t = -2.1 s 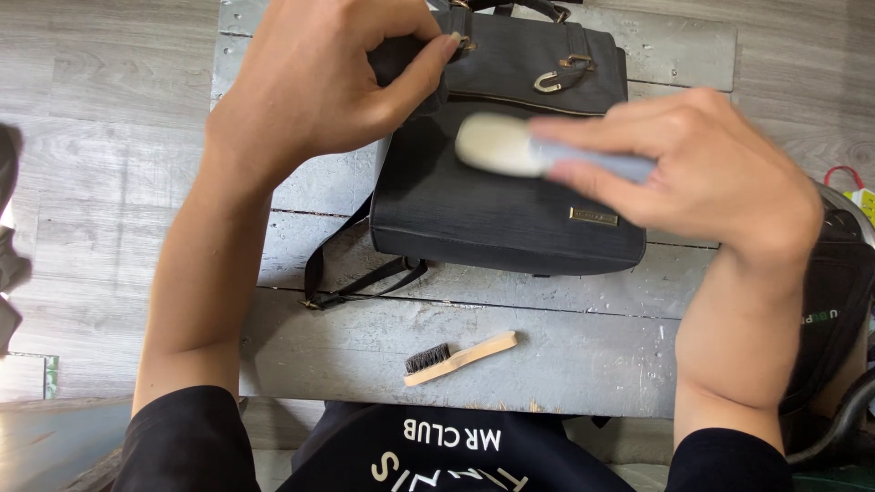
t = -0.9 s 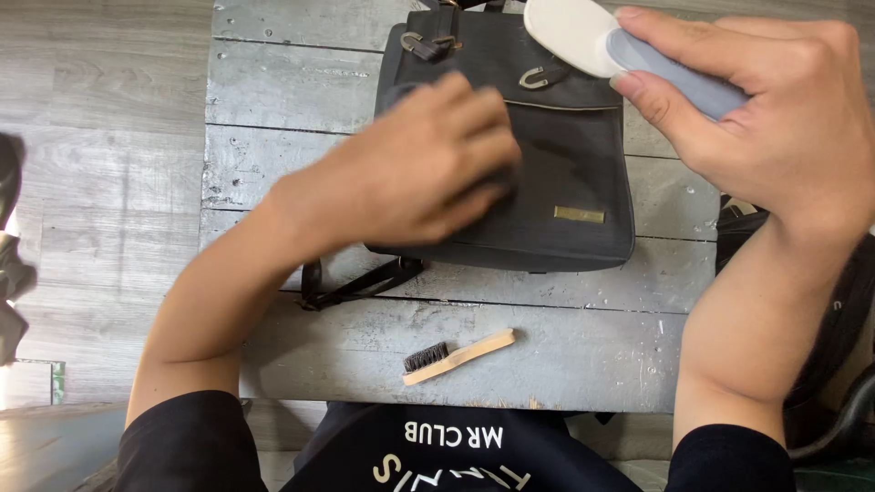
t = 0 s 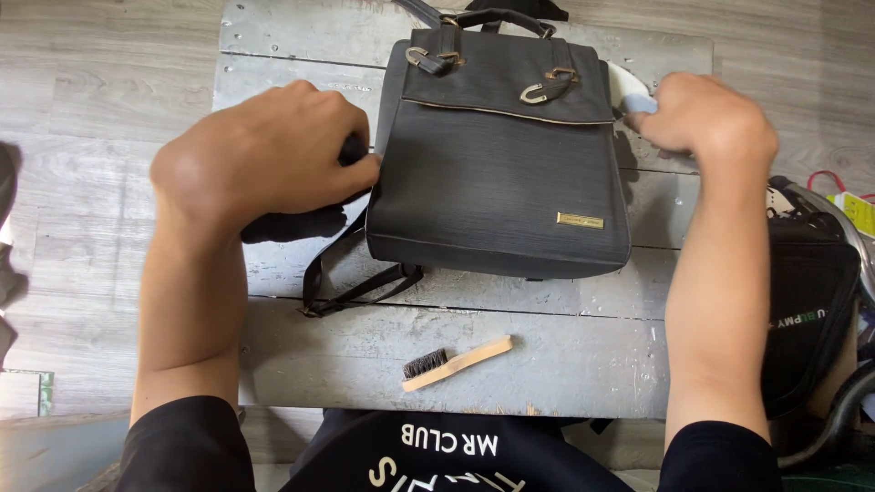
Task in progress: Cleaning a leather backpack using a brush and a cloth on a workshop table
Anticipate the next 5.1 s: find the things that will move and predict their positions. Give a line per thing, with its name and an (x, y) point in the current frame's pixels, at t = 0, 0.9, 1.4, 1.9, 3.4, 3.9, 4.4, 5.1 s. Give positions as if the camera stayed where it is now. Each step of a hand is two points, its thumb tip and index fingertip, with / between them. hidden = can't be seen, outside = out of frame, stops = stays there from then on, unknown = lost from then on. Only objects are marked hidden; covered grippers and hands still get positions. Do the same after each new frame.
dark grey leather backpack: (499, 153) (496, 152) (557, 132) (524, 151) (380, 118) (495, 139) stops
white brush with grey-blue handle: (636, 101) hidden hidden hidden (618, 120) stops
dark grey cloth: (301, 212) (317, 214) (340, 189) (310, 163) (206, 114) (295, 143) (329, 117) (309, 124)
left hand: (366, 152)/(323, 174) (435, 172)/(340, 179) (439, 167)/(367, 154) (399, 148)/(386, 147) (279, 15)/(302, 66) (375, 126)/(347, 133) (490, 202)/(405, 141) (476, 201)/(419, 161)
right hand: (633, 119)/(673, 131) (585, 53)/(617, 23) (706, 45)/outside (576, 327)/(576, 64) (478, 154)/(494, 82) (557, 155)/(602, 86) (599, 103)/(622, 78) (582, 91)/(609, 78)

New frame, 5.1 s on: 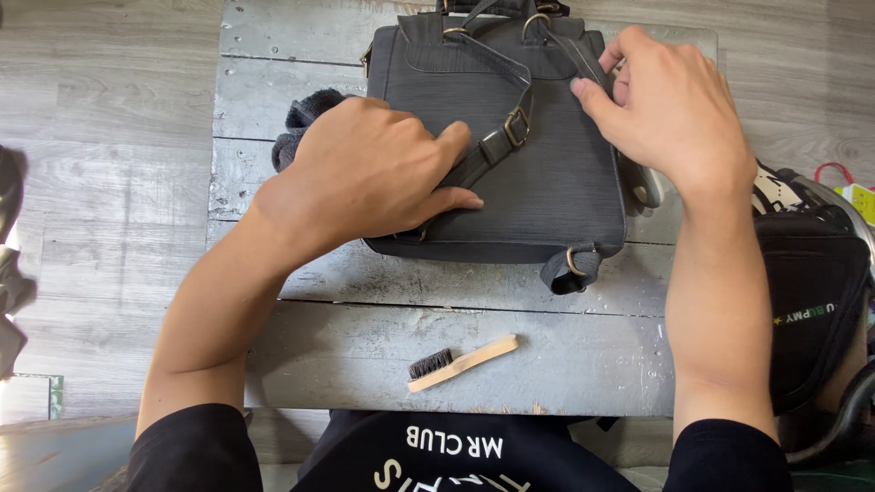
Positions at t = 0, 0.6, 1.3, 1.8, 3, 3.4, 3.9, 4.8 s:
dark grey cloth: (308, 126) (301, 240) (300, 129) (323, 216) (292, 151) (297, 154) (299, 157) (171, 136)
left hand: (477, 200)/(419, 161) (398, 244)/(347, 228) (474, 153)/(412, 141) (431, 189)/(394, 185) (500, 198)/(400, 186) (502, 170)/(413, 191) (495, 180)/(419, 179) (200, 29)/(134, 65)
right hand: (583, 87)/(610, 73) (647, 121)/(686, 146) (521, 263)/(584, 262) (525, 165)/(560, 192) (521, 193)/(575, 202) (509, 173)/(547, 182) (507, 186)/(554, 195) (726, 48)/(762, 107)

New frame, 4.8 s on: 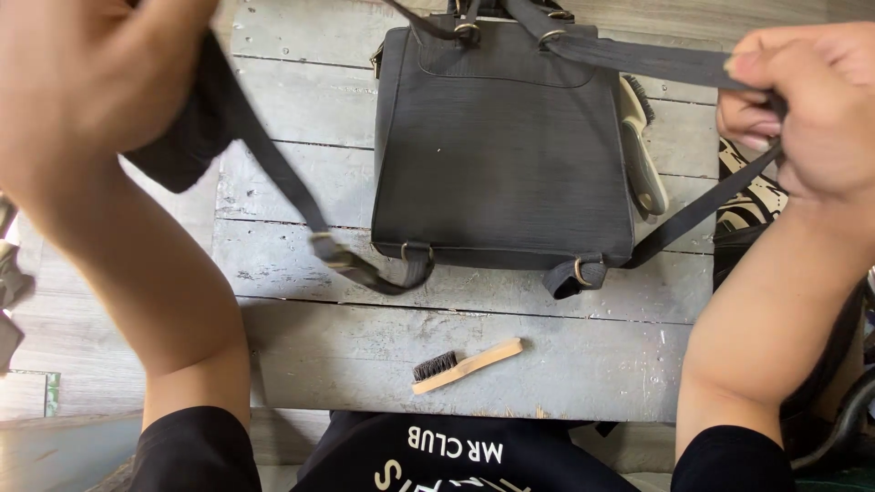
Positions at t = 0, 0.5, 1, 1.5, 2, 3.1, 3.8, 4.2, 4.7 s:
dark grey leather backpack: (500, 145) (499, 144) (495, 143) (493, 154) (493, 156) (501, 162) (518, 181) stops
dark grey cloth: (185, 130) (205, 150) (270, 170) (292, 170) (247, 78) (354, 111) (363, 180) (260, 118) (285, 153)
left hand: (217, 24)/(151, 59) (57, 42)/(146, 93) (326, 63)/(268, 109) (366, 85)/(320, 104) (422, 52)/(372, 22) (477, 116)/(401, 120) (464, 167)/(392, 144) (351, 29)/(295, 37) (397, 90)/(351, 99)
right hand: (735, 54)/(769, 113) (612, 91)/(637, 104) (565, 55)/(562, 85) (577, 100)/(614, 94) (558, 63)/(564, 63) (564, 74)/(584, 79) (544, 83)/(563, 61) (611, 99)/(625, 84) (635, 111)/(669, 111)

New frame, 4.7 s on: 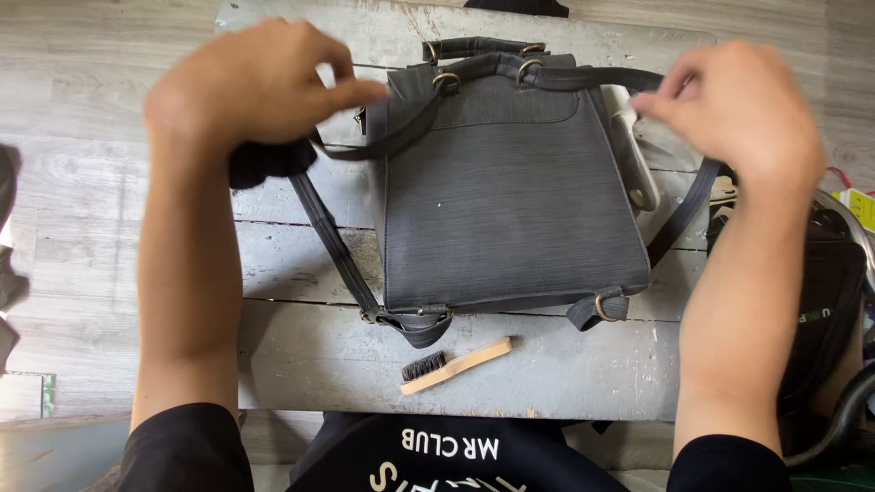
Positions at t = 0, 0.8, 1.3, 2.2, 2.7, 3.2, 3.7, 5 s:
white brush with grey-blue handle: (630, 142) (662, 161) (622, 22) (534, 73) (533, 71) (548, 79) (588, 68) (600, 83)
dark grey cloth: (271, 159) (297, 173) (338, 140) (335, 81) (335, 89) (363, 127) (296, 170) (290, 173)
left hand: (383, 93)/(338, 103) (391, 129)/(355, 151) (433, 69)/(412, 67) (477, 66)/(445, 62) (467, 60)/(433, 74) (451, 35)/(414, 49) (399, 142)/(373, 127) (423, 99)/(351, 150)
right hand: (630, 111)/(665, 111) (679, 175)/(678, 134) (546, 74)/(619, 50) (542, 86)/(536, 76) (545, 87)/(541, 69) (563, 92)/(552, 71) (593, 84)/(583, 64) (584, 99)/(611, 132)

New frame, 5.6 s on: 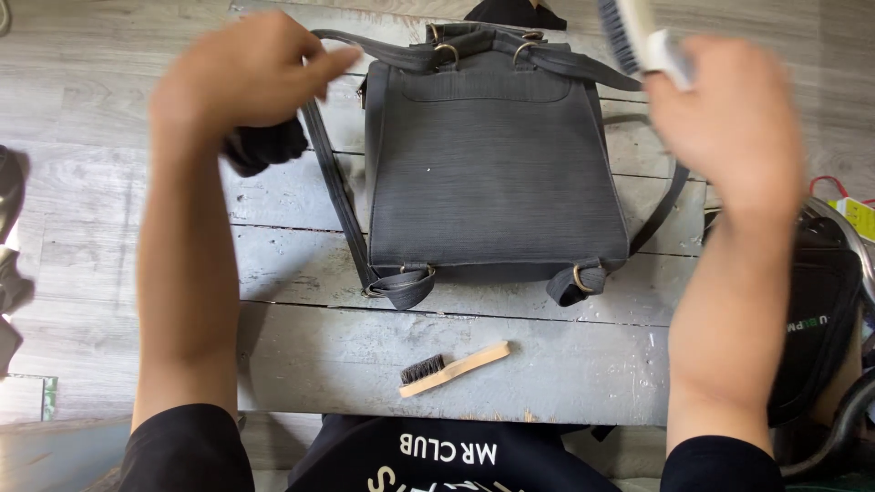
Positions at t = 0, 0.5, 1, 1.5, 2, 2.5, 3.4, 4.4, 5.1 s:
white brush with grey-blue handle: (654, 49) (581, 94) (555, 139) (475, 169) (479, 170) (496, 126) (537, 130) (615, 68) (630, 100)
dark grey cloth: (265, 142) (356, 83) (376, 106) (310, 107) (309, 141) (311, 150) (317, 154) (378, 139) (426, 130)
left hand: (359, 50)/(291, 93) (386, 18)/(365, 63) (457, 85)/(417, 78) (332, 48)/(287, 38) (340, 76)/(311, 59) (350, 93)/(312, 73) (363, 114)/(327, 91) (385, 150)/(405, 89) (465, 115)/(453, 86)
right hand: (656, 74)/(667, 105) (589, 133)/(590, 79) (571, 164)/(557, 126) (502, 180)/(471, 154) (497, 178)/(469, 150) (499, 170)/(473, 141) (549, 164)/(521, 135) (629, 97)/(602, 67) (658, 114)/(643, 74)

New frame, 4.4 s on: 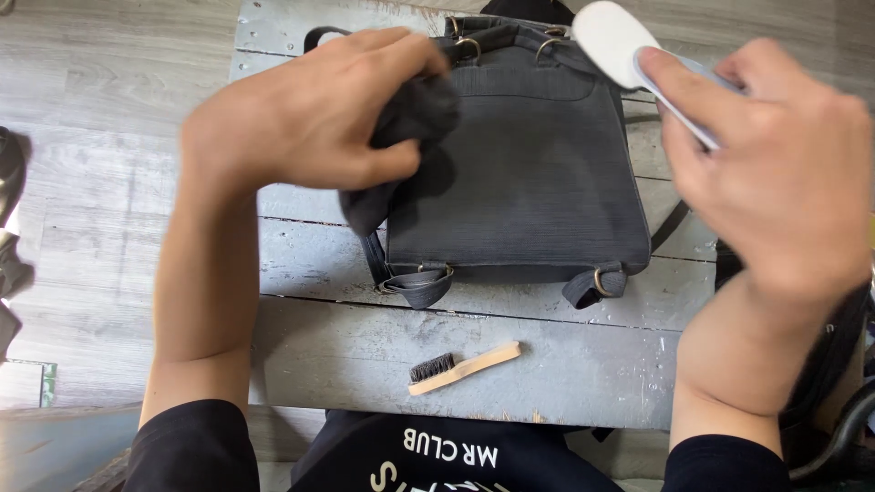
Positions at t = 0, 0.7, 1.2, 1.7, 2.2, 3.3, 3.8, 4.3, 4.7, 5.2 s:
white brush with grey-blue handle: (649, 71) (666, 105) (669, 116) (640, 121) (571, 156) (746, 95) (629, 187) (600, 144) (591, 143) (656, 126)
dark grey cloth: (403, 137) (448, 127) (440, 147) (355, 180) (366, 208) (510, 173) (456, 214) (422, 175) (414, 179) (423, 258)
left hand: (411, 148)/(434, 85) (489, 114)/(478, 83) (474, 138)/(470, 104) (388, 133)/(366, 127) (408, 163)/(380, 153) (547, 179)/(541, 156) (488, 226)/(462, 202) (452, 183)/(409, 165) (452, 183)/(418, 161) (456, 313)/(460, 229)
right hand: (662, 102)/(636, 70) (693, 121)/(682, 79) (691, 136)/(681, 90) (628, 158)/(621, 142) (588, 182)/(554, 156) (754, 123)/(757, 74) (650, 213)/(625, 172) (609, 176)/(580, 133) (613, 162)/(582, 132) (673, 146)/(661, 106)

